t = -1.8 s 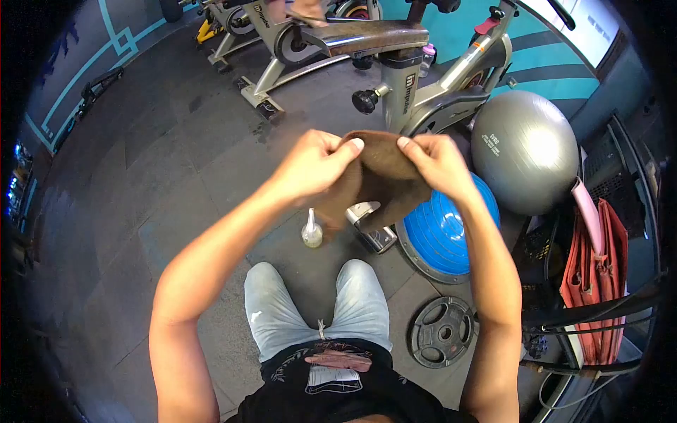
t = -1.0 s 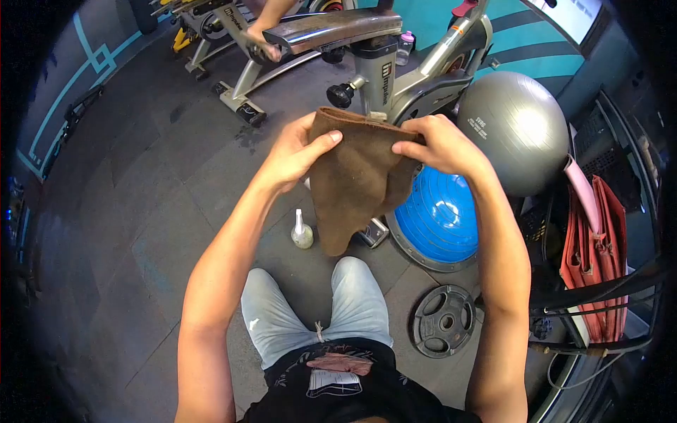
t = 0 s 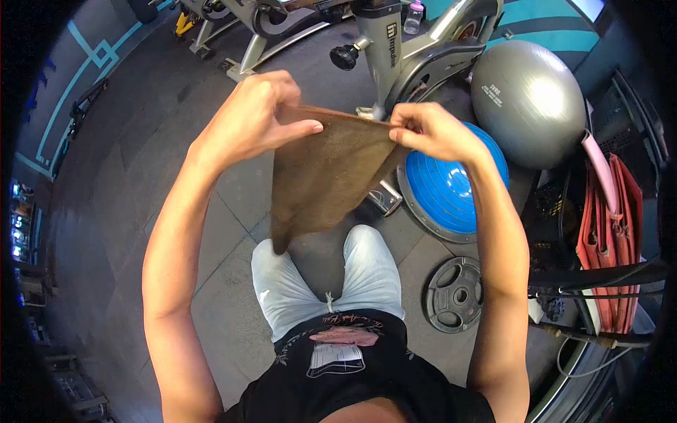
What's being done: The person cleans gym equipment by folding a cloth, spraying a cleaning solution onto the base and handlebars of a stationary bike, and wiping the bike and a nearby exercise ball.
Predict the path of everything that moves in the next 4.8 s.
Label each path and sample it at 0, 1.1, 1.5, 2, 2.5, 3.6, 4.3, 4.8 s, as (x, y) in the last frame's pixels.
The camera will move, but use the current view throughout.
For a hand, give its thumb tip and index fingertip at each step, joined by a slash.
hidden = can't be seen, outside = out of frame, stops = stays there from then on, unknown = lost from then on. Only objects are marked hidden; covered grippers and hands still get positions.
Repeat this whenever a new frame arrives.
brown cloth: (328, 169) (372, 244) (368, 254) (365, 249) (368, 257) (366, 229) (382, 179) (376, 175)
left hand: (317, 121)/(278, 109) (342, 295)/(343, 283) (343, 269)/(340, 256) (342, 289)/(347, 273) (345, 264)/(340, 249) (345, 221)/(346, 209) (324, 207)/(306, 185) (316, 201)/(305, 187)
right hand: (393, 136)/(401, 133) (415, 286)/(407, 279) (400, 267)/(403, 254) (391, 291)/(388, 274) (393, 260)/(399, 254) (379, 233)/(372, 230) (349, 184)/(363, 158) (356, 172)/(363, 164)

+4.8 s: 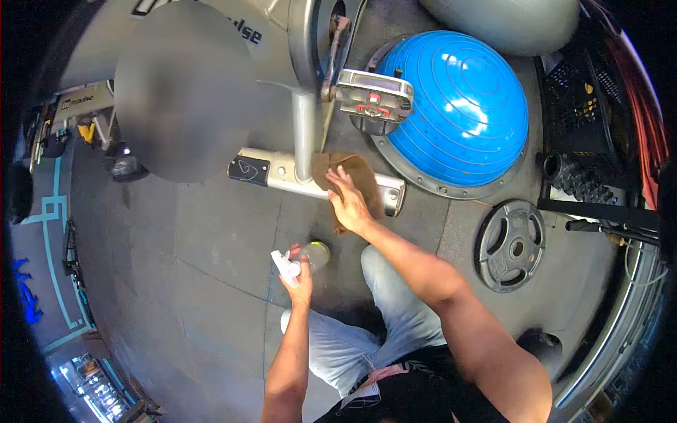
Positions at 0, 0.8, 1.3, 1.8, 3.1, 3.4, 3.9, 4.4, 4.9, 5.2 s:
brown cloth: (354, 180) (322, 313) (340, 178) (299, 145) (402, 216) (469, 216) (472, 216) (346, 170) (334, 167) (357, 184)
clear spray bottle with white nozzle: (303, 260) (302, 329) (292, 309) (303, 294) (312, 245) (339, 246) (324, 237) (303, 250) stops
left hand: (304, 256)/(283, 246) (325, 325)/(306, 306) (287, 309)/(272, 295) (303, 289)/(294, 282) (321, 238)/(317, 232) (354, 225)/(347, 225) (337, 215)/(327, 218) (300, 239)/(293, 238) (302, 245)/(294, 242) (301, 246)/(292, 243)
right hand: (327, 194)/(330, 174) (341, 351)/(332, 291) (354, 159)/(348, 156) (290, 132)/(331, 106) (413, 217)/(418, 209) (486, 219)/(481, 209) (487, 218)/(482, 210) (328, 203)/(338, 170) (313, 193)/(324, 158) (359, 218)/(354, 183)

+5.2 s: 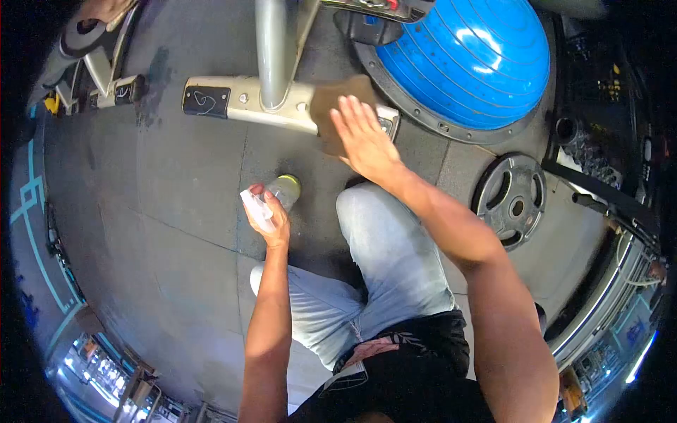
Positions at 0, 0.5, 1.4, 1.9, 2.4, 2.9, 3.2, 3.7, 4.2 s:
brown cloth: (338, 111) (344, 100) (383, 126) (335, 91) (367, 115) (290, 104) (312, 121) (306, 110) (221, 113)
right hand: (340, 154)/(335, 110) (316, 127)/(331, 86) (375, 158)/(382, 123) (310, 75)/(308, 93) (364, 136)/(374, 109) (286, 86)/(300, 74) (310, 165)/(300, 134) (314, 152)/(300, 120) (245, 141)/(231, 128)

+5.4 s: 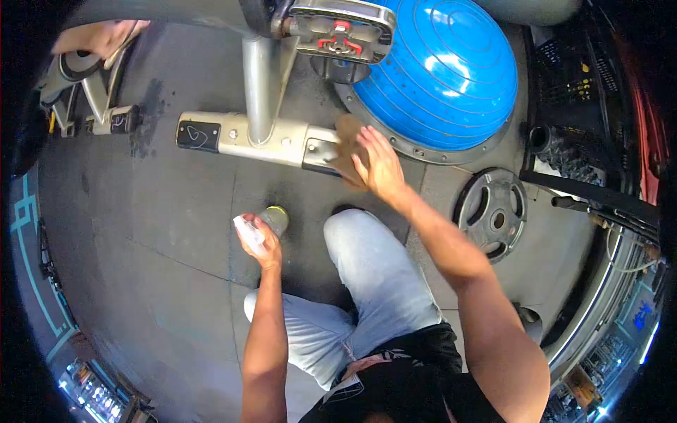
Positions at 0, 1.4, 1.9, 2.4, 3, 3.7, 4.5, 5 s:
brown cloth: (351, 150) (339, 138) (393, 185) (336, 199) (311, 185) (234, 137) (223, 133) (194, 135)
clear spray bottle with white nozzle: (263, 226) (261, 228) (238, 237) (210, 202) (196, 201) (205, 225) (207, 228) (209, 223)
left hand: (258, 217)/(249, 215) (257, 213)/(248, 213) (224, 207)/(225, 200) (204, 186)/(210, 187) (193, 189)/(194, 193) (202, 210)/(198, 213) (207, 212)/(199, 215) (212, 209)/(200, 212)
right hand: (354, 156)/(359, 134) (321, 154)/(326, 128) (404, 162)/(400, 148) (335, 175)/(343, 170) (308, 165)/(316, 158) (204, 119)/(228, 103) (219, 155)/(218, 111) (214, 160)/(192, 150)

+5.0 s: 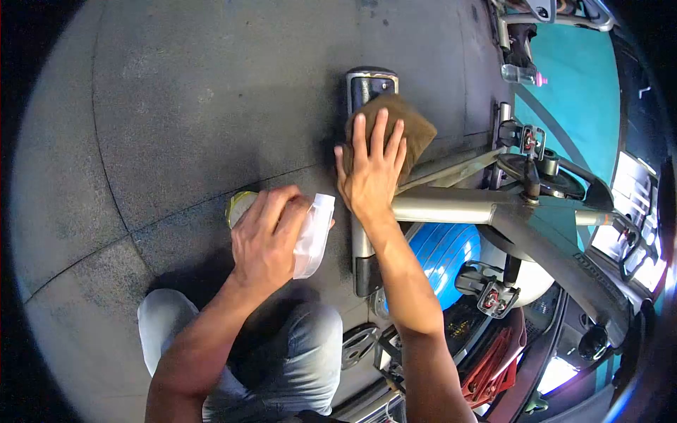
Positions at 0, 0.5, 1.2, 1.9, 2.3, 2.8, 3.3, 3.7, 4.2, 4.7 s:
brown cloth: (394, 129) (368, 63) (392, 103) (399, 143) (390, 83) (358, 69) (375, 173) (366, 62) (399, 142) (343, 54)
left hand: (321, 225)/(304, 204) (310, 211)/(290, 196) (324, 226)/(311, 210) (331, 224)/(318, 205) (313, 225)/(319, 200) (301, 226)/(308, 200) (308, 231)/(313, 204) (309, 230)/(317, 205) (323, 218)/(309, 191) (305, 225)/(310, 192)
right hand: (342, 153)/(361, 116) (351, 45)/(399, 40) (367, 98)/(404, 88) (383, 154)/(404, 149) (395, 49)/(382, 78) (321, 112)/(339, 103) (339, 207)/(367, 175) (379, 50)/(386, 57) (385, 173)/(404, 148) (352, 59)/(357, 43)

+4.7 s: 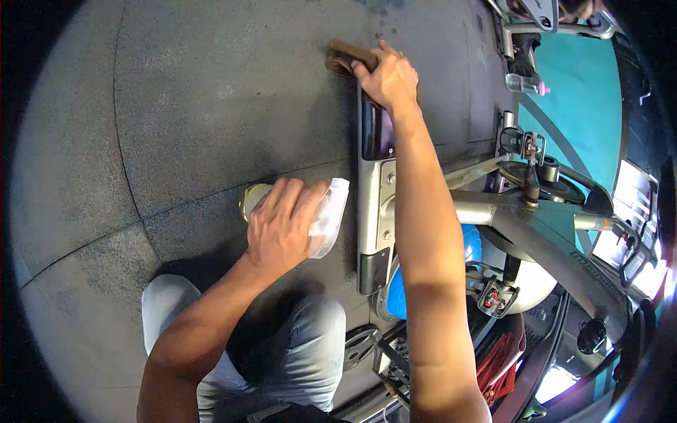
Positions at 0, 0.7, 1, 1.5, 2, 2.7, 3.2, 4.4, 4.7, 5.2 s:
brown cloth: (354, 60) (407, 275) (462, 176) (466, 178) (493, 183) (359, 282) (424, 184) (384, 138) (384, 76) (392, 113)
left hand: (316, 215)/(323, 184) (311, 211)/(319, 182) (327, 208)/(324, 185) (328, 200)/(314, 181) (333, 200)/(315, 184) (332, 202)/(317, 188) (331, 204)/(318, 188) (316, 212)/(328, 189) (337, 214)/(326, 199) (338, 213)/(325, 197)
right hand: (363, 65)/(368, 50) (427, 274)/(419, 275) (441, 207)/(447, 187) (464, 183)/(470, 183) (475, 179)/(477, 186) (415, 278)/(406, 269) (481, 167)/(464, 149) (361, 147)/(398, 118) (399, 65)/(409, 71) (362, 135)/(370, 98)

